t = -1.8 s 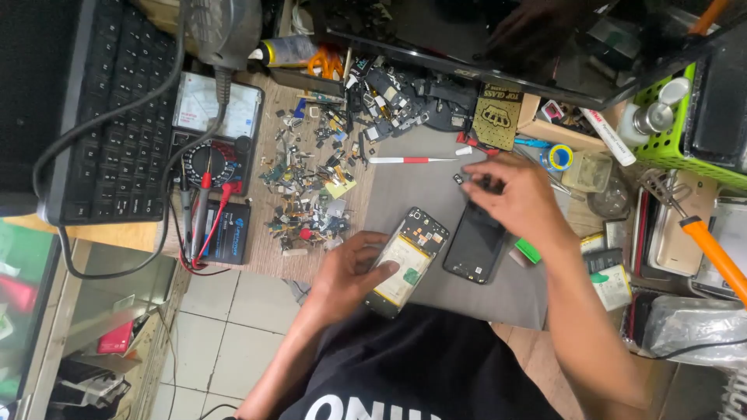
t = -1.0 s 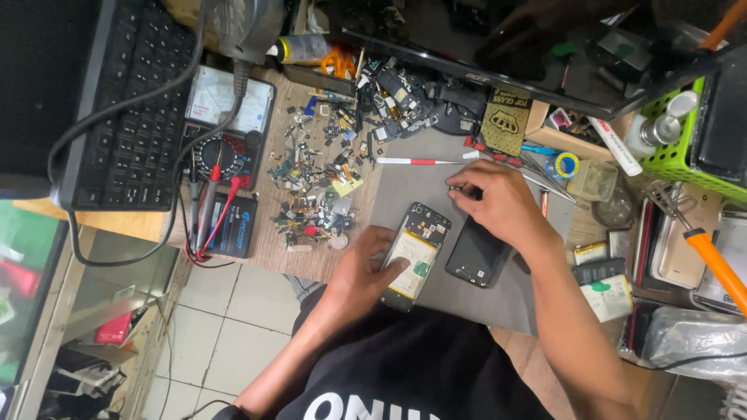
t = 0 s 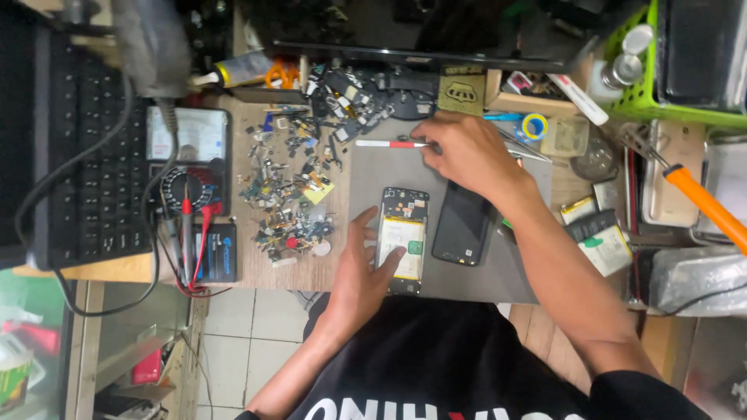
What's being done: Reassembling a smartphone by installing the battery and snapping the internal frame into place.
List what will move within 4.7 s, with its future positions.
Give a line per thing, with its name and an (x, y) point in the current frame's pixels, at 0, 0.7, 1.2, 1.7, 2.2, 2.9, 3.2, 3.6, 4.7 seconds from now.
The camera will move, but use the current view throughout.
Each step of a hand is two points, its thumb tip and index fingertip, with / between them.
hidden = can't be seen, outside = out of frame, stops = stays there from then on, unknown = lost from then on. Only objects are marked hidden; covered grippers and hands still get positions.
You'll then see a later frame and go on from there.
opened smartphone with exposed battery: (403, 240) (407, 224) (412, 224) stops
black phone back cover: (462, 222) (478, 221) stops
copper-red precision screwdriver: (520, 174) (520, 174) (539, 163) (555, 167) (588, 177) (493, 181) (457, 187) (458, 187) (442, 187)
green-tipped plastic pry card: (507, 223) (507, 223) (507, 223) (507, 223) (524, 215) (534, 222) (539, 226) (539, 226) hidden
left hand: (399, 250)/(371, 212) (431, 254)/(386, 204) (418, 255)/(394, 211) (500, 237)/(504, 212) (514, 234)/(524, 232) (426, 231)/(425, 214) (421, 234)/(424, 211) stops
right hand: (424, 152)/(421, 140) (493, 221)/(498, 207) (536, 183)/(540, 156) (562, 168)/(574, 154) (596, 178)/(614, 168) (486, 188)/(518, 148) (448, 194)/(459, 159) (451, 192)/(462, 157) (450, 200)/(465, 191)

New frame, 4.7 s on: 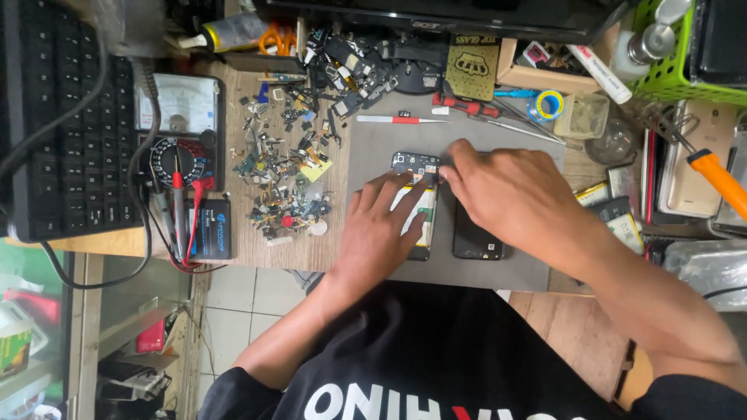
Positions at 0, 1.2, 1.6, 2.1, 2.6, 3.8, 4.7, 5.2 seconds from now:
copper-red precision screwdriver: (445, 163) hidden hidden hidden (442, 170) (457, 174) (550, 126) (513, 139)
left hand: (420, 212)/(425, 184) (423, 213)/(427, 189) (421, 214)/(425, 188) (421, 213)/(427, 186) (421, 214)/(419, 177) (432, 196)/(435, 181) (488, 193)/(491, 188) (429, 187)/(437, 180)
right hand: (452, 177)/(469, 168) (436, 182)/(446, 159) (449, 190)/(430, 186) (437, 197)/(439, 176) (441, 170)/(431, 164) (449, 183)/(447, 152) (538, 130)/(594, 77) (503, 142)/(539, 97)

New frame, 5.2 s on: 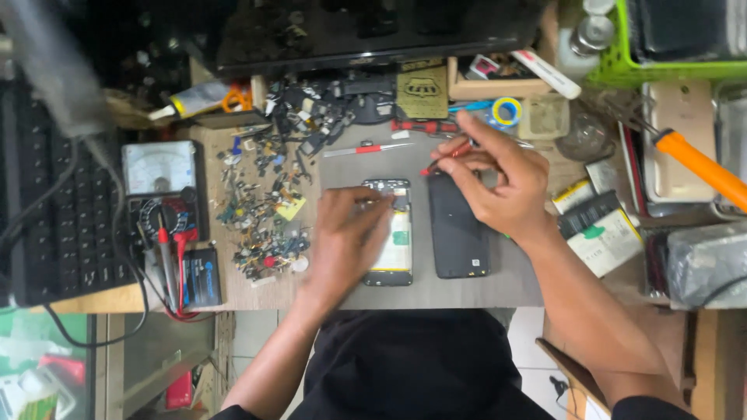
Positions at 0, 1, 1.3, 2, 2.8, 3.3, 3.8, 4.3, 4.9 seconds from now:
copper-red precision screwdriver: (451, 155) (403, 169) hidden hidden (409, 163) (405, 167) (405, 167) (413, 161) (429, 151)
left hand: (389, 212)/(394, 204) (385, 213)/(394, 203) (386, 214)/(393, 205) (387, 212)/(395, 203) (385, 215)/(394, 206) (386, 214)/(394, 204) (386, 213)/(394, 204) (392, 210)/(392, 197) (409, 184)/(408, 176)
right hand: (447, 159)/(463, 111) (407, 168)/(400, 147) (387, 172)/(376, 170) (394, 174)/(379, 152) (406, 166)/(396, 133) (409, 166)/(399, 132) (407, 164)/(400, 147) (417, 165)/(413, 122) (432, 151)/(440, 102)

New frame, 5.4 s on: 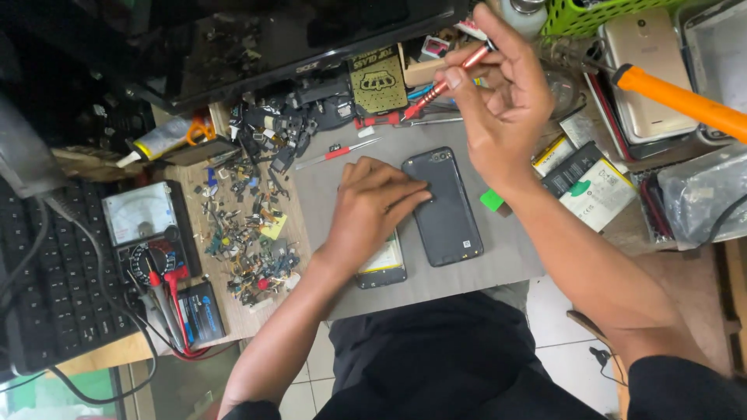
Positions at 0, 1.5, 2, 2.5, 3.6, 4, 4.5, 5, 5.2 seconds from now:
opened smartphone with exposed battery: (377, 240) (369, 234) (361, 236) (353, 237) (358, 236) (363, 233) stops
copper-red precision screwdriver: (447, 82) (353, 174) (349, 175) (345, 176) (345, 179) (349, 178) (351, 168) (350, 178) (354, 173)
left hand: (428, 198)/(429, 186) (347, 198)/(353, 181) (352, 198)/(357, 176) (358, 188)/(359, 182) (363, 195)/(360, 181) (343, 190)/(348, 179) (348, 193)/(358, 176) stops
right hand: (453, 71)/(480, 17) (356, 172)/(341, 151) (346, 174)/(336, 147) (344, 176)/(329, 155) (345, 192)/(332, 179) (351, 185)/(337, 166) (358, 171)/(341, 148) (356, 180)/(340, 163) (367, 172)/(355, 148)

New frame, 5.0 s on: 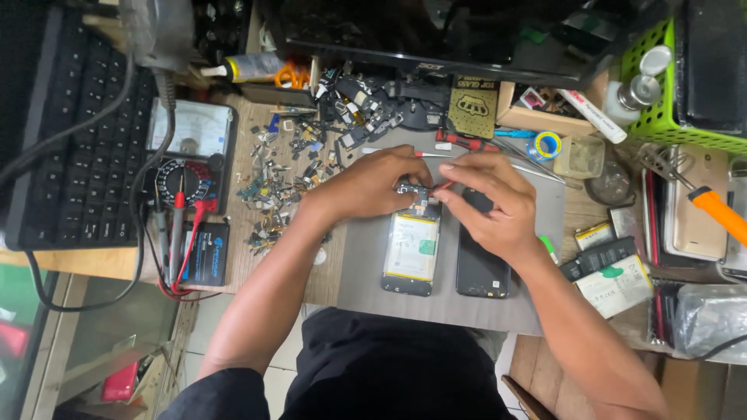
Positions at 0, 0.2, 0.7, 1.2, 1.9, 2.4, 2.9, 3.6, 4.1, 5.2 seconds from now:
copper-red precision screwdriver: (442, 184) (446, 181) (442, 181) (443, 182) (448, 181) (467, 168) (541, 146) (448, 170) (456, 160) (439, 165)
left hand: (414, 194)/(427, 185) (413, 194)/(427, 186) (414, 194)/(426, 185) (413, 194)/(428, 183) (418, 195)/(430, 182) (430, 195)/(433, 188) (486, 232)/(494, 220) (394, 198)/(405, 183) (395, 198)/(405, 183) (416, 208)/(421, 180)
right hand: (442, 188)/(444, 166) (456, 185)/(462, 160) (442, 183)/(444, 159) (443, 183)/(446, 157) (445, 185)/(446, 157) (465, 172)/(481, 140) (543, 143)/(587, 106) (456, 169)/(471, 141) (467, 156)/(483, 129) (440, 168)/(450, 142)

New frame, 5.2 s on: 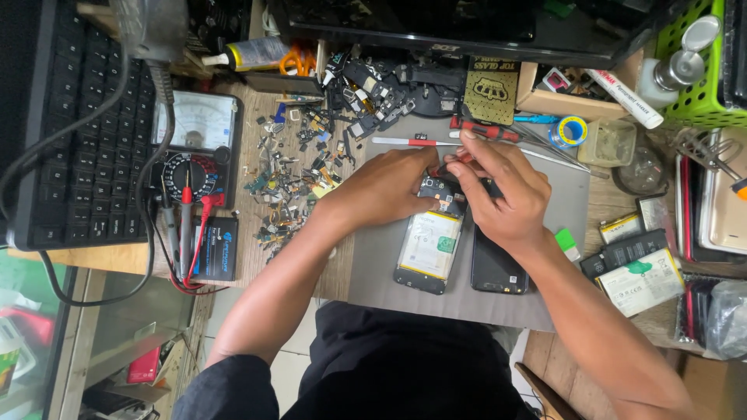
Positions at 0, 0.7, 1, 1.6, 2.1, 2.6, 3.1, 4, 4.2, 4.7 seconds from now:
opened smartphone with exposed battery: (432, 236) (432, 237) (429, 237) (430, 240) (431, 241) (439, 238) (439, 238) (439, 237) (428, 234) (412, 212)
copper-red precision screwdriver: (456, 157) (448, 160) hidden hidden hidden (537, 122) (522, 134) (518, 133) (521, 134) (512, 138)
left hand: (431, 202)/(435, 171) (430, 204)/(436, 175) (436, 187)/(442, 182) (433, 193)/(437, 188) (428, 182)/(436, 174) (403, 197)/(449, 160) (388, 202)/(440, 168) (396, 247)/(452, 259) (387, 259)/(448, 250) (429, 240)/(422, 186)
right hand: (457, 160)/(468, 132) (450, 159)/(454, 135) (438, 167)/(435, 150) (419, 165)/(419, 156) (434, 165)/(432, 151) (542, 114)/(585, 76) (520, 127)/(554, 93) (517, 128)/(547, 99) (521, 127)/(550, 97) (513, 130)/(542, 98)

